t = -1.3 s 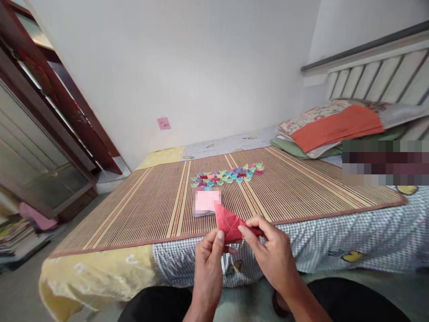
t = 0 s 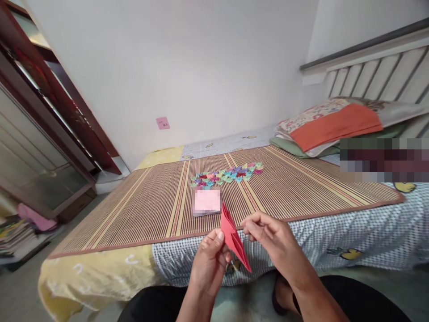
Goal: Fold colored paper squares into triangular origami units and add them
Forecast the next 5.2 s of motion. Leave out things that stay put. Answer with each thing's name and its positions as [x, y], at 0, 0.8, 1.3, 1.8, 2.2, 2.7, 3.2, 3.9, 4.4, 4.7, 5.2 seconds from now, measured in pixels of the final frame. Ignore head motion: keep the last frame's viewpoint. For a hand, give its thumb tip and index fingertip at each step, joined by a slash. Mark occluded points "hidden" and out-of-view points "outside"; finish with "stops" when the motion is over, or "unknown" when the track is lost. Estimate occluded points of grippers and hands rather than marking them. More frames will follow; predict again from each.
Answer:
red origami paper: [233, 237] [242, 244] [235, 248] [231, 246] [228, 244] [239, 232] [239, 242] [234, 238] [238, 236] [224, 230] [230, 232]
left hand: [227, 231]/[227, 239] [231, 233]/[235, 243] [224, 228]/[230, 227] [226, 230]/[228, 238] [224, 230]/[224, 233] [237, 238]/[234, 246] [232, 235]/[227, 242] [234, 233]/[240, 235] [246, 243]/[245, 247] [214, 224]/[211, 234] [215, 227]/[209, 213]
right hand: [245, 221]/[244, 234] [241, 232]/[237, 232] [234, 232]/[233, 238] [239, 236]/[225, 234] [243, 226]/[232, 218] [244, 217]/[246, 224] [239, 222]/[236, 211] [233, 228]/[241, 240] [241, 219]/[246, 231] [237, 231]/[244, 241] [232, 223]/[232, 229]

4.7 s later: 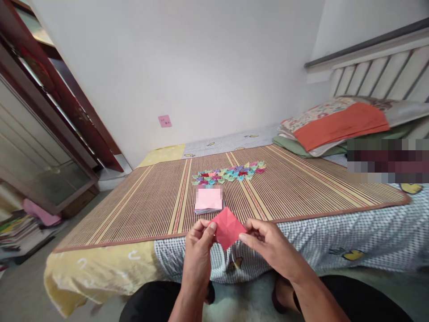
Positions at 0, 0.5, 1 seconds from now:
red origami paper: [227, 227] [233, 230] [232, 234]
left hand: [217, 221]/[214, 231] [218, 224]/[212, 210] [228, 231]/[227, 222]
right hand: [240, 229]/[247, 238] [235, 221]/[235, 226] [231, 226]/[237, 233]

